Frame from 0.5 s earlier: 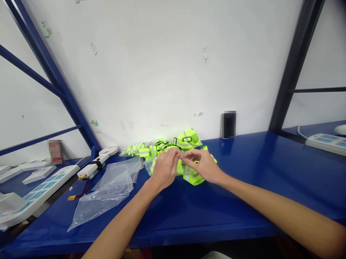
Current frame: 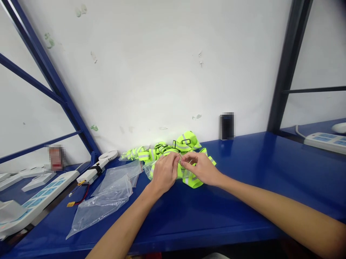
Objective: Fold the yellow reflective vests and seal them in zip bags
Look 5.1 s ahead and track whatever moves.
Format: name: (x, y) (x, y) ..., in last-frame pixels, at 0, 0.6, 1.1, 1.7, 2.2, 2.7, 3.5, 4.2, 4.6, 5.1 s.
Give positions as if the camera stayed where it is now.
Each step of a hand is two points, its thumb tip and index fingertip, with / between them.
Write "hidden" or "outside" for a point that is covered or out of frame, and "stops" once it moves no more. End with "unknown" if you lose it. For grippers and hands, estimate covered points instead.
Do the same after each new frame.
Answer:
left hand: (178, 159)/(180, 161) (176, 160)/(179, 158) (182, 164)/(183, 167) (183, 165)/(184, 167) (182, 163)/(183, 165) (177, 158)/(177, 160) (178, 158)/(178, 152) (180, 160)/(180, 160) (180, 161)/(180, 160) (173, 156)/(176, 157)

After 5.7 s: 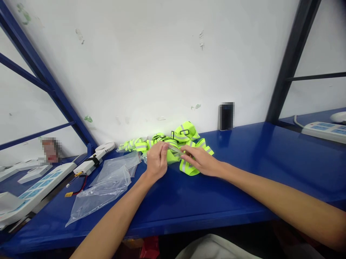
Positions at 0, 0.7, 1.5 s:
clear zip bag with folded yellow vest: (164, 154) (140, 119) (139, 140)
left hand: (166, 145)/(171, 149) (193, 179)/(197, 178) (159, 153)/(159, 144)
right hand: (181, 156)/(180, 155) (159, 111)/(161, 118) (173, 170)/(168, 156)

